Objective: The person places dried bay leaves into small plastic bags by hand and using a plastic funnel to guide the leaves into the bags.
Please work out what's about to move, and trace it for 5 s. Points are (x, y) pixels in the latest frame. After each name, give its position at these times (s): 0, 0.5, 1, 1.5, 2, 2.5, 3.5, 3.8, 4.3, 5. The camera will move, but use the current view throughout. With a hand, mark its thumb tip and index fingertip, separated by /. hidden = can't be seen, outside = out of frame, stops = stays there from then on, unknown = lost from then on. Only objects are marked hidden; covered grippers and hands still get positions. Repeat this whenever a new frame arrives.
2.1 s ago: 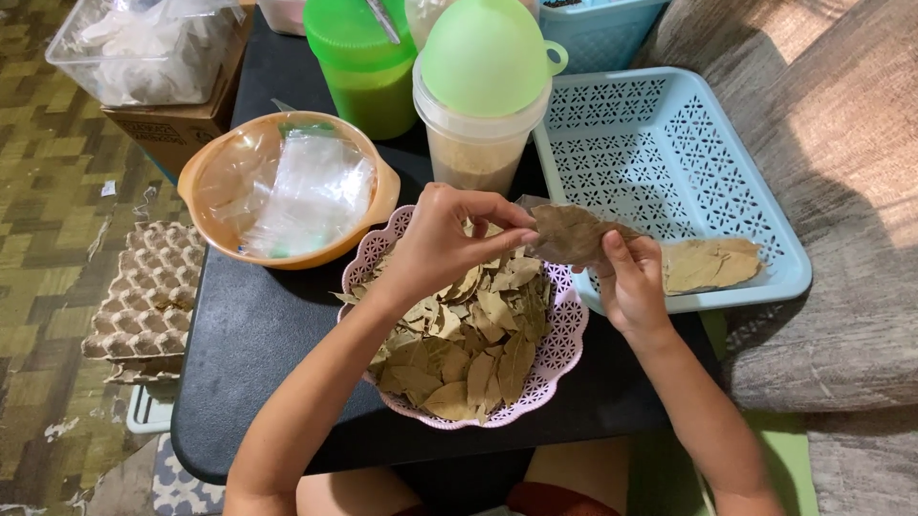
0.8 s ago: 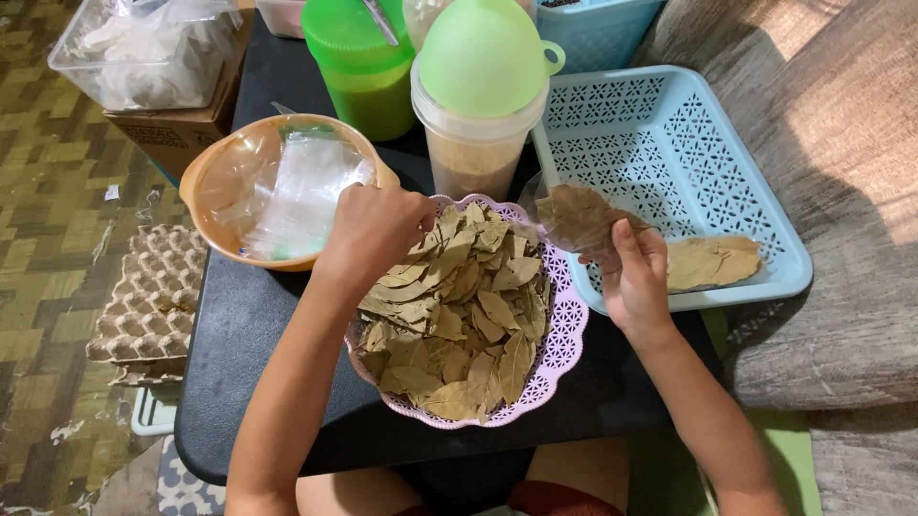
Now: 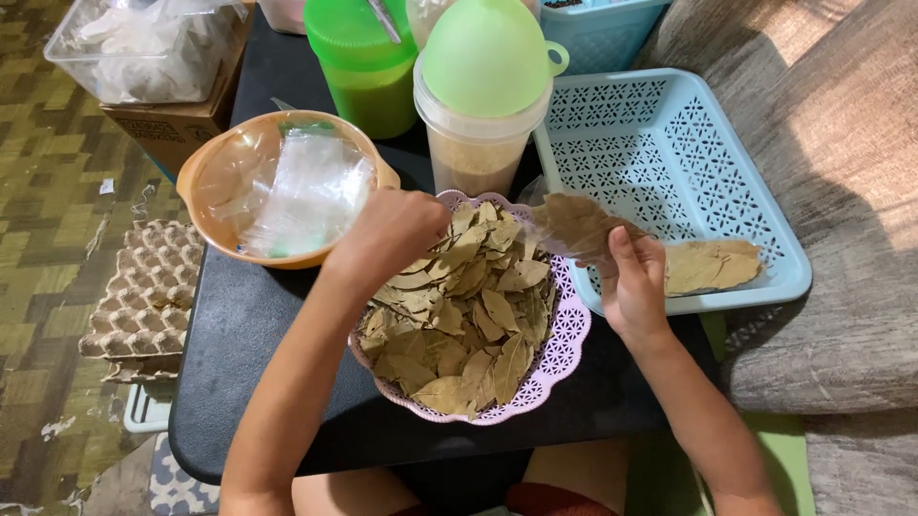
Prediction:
dried bay leaf: hidden hidden (448, 261) (460, 186) (502, 197) (538, 222) (546, 226) (545, 226) (544, 226) hidden
dried bay leaf: hidden hidden hidden hidden hidden hidden hidden hidden (472, 266) (476, 236)
left hand: (427, 237)/(431, 238) (445, 250)/(447, 251) (464, 254)/(461, 247) (440, 176)/(432, 156) (476, 183)/(473, 168) (510, 218)/(512, 205) (494, 206)/(488, 210) (468, 264)/(461, 255) (467, 296)/(477, 263) (470, 222)/(472, 213)

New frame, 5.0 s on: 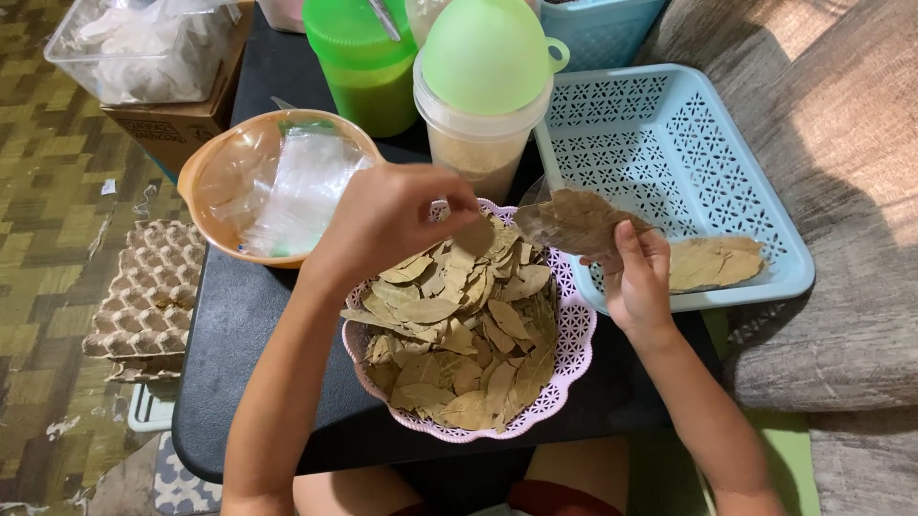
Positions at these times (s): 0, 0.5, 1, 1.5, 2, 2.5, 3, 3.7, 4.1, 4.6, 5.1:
clear plastic bag filled with bay leaves: (587, 226) (586, 227) (584, 228) (577, 233) (574, 239) (572, 240) (598, 237) (632, 173) (719, 211) (720, 256) (713, 257)
dried bay leaf: (475, 234) (490, 172) (520, 189) (547, 215) (562, 224) hidden hidden hidden hidden hidden hidden
left hand: (469, 219)/(470, 210) (454, 156)/(444, 146) (485, 181)/(478, 171) (521, 211)/(518, 200) (533, 224)/(535, 212) (534, 221)/(541, 208) (581, 273)/(573, 211) (674, 192)/(662, 177) (736, 208)/(717, 207) (744, 255)/(768, 217) (764, 217)/(763, 203)
right hand: (627, 222)/(606, 229) (626, 223)/(606, 229) (624, 225)/(603, 229) (614, 228)/(592, 238) (609, 227)/(587, 244) (608, 228)/(593, 263) (646, 230)/(618, 259) (604, 290)/(578, 251) (657, 338)/(582, 336) (654, 367)/(598, 361) (641, 332)/(585, 333)

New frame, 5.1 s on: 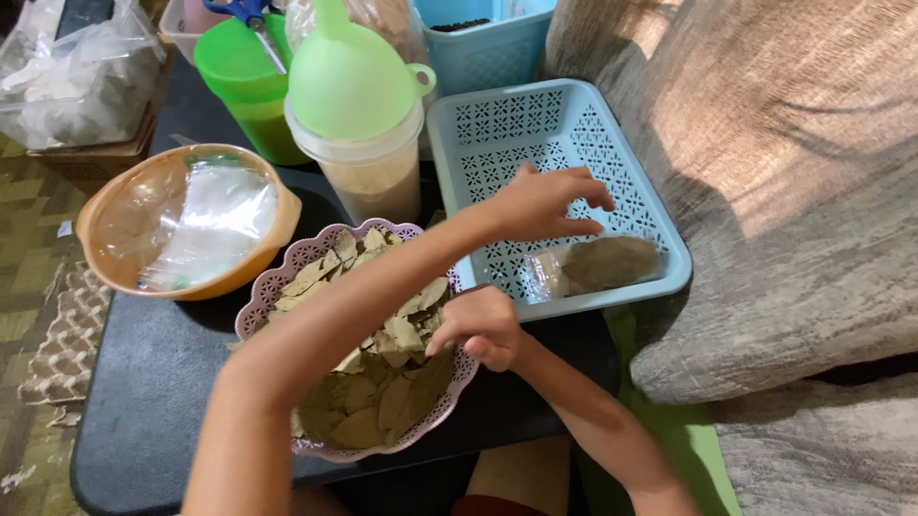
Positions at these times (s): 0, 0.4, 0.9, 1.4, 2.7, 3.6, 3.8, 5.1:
small clear plastic bag: hidden hidden hidden hidden (378, 263) (378, 297) (379, 298) (371, 290)
left hand: (603, 227)/(606, 214) (438, 261)/(409, 251) (337, 332)/(356, 301) (222, 234)/(206, 212) (364, 247)/(361, 229) (355, 278)/(354, 263) (361, 281)/(353, 265) (339, 322)/(364, 321)
right hand: (466, 350)/(427, 354) (477, 259)/(441, 283) (416, 272)/(418, 285) (429, 267)/(422, 278) (360, 266)/(373, 229) (385, 282)/(394, 279) (379, 280)/(388, 274) (360, 317)/(356, 259)

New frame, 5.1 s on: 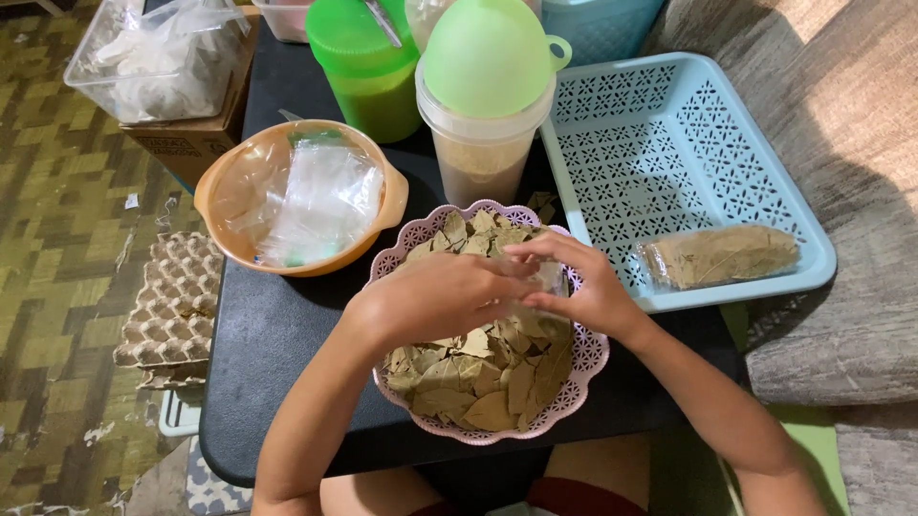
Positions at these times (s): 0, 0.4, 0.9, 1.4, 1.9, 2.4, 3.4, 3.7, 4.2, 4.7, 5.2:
small clear plastic bag: (534, 278) (537, 276) (537, 256) (542, 256) (538, 256) (536, 259) (540, 255) (541, 258) (543, 258) (557, 229) (564, 245)
dried bay leaf: hidden hidden hidden (455, 229) (456, 238) (451, 225) (528, 259) (536, 264) (544, 268) (553, 241) (554, 260)
left hand: (514, 311)/(528, 310) (517, 292)/(526, 289) (493, 243)/(499, 240) (431, 229)/(439, 228) (447, 244)/(446, 240) (443, 208)/(433, 202) (508, 242)/(504, 245) (518, 243)/(516, 254) (530, 286)/(528, 268) (512, 234)/(525, 229) (520, 251)/(530, 252)
right hand: (518, 305)/(506, 245) (517, 309)/(515, 245) (513, 291)/(513, 236) (521, 291)/(520, 230) (519, 279)/(517, 233) (517, 280)/(517, 234) (512, 281)/(524, 230) (514, 282)/(526, 232) (519, 283)/(532, 229) (609, 251)/(576, 181) (582, 245)/(551, 237)

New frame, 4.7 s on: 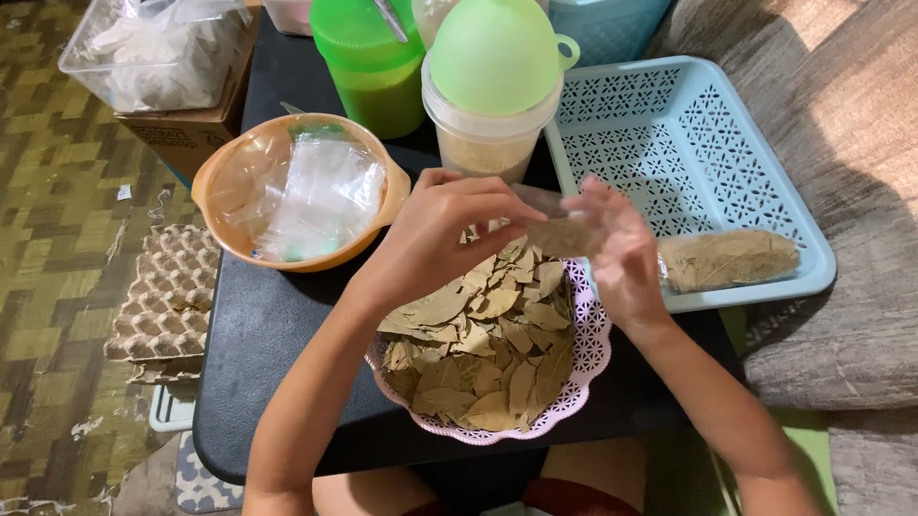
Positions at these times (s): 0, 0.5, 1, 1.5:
small clear plastic bag: (567, 226) (572, 243) stops
dried bay leaf: (562, 238) (562, 257) (566, 254) (568, 248)
left hand: (523, 230)/(536, 225) (530, 247)/(540, 248) (473, 223)/(468, 216) (539, 329)/(545, 316)
right hand: (619, 249)/(584, 179) (589, 244)/(557, 235) (595, 238)/(567, 221) (601, 237)/(575, 218)

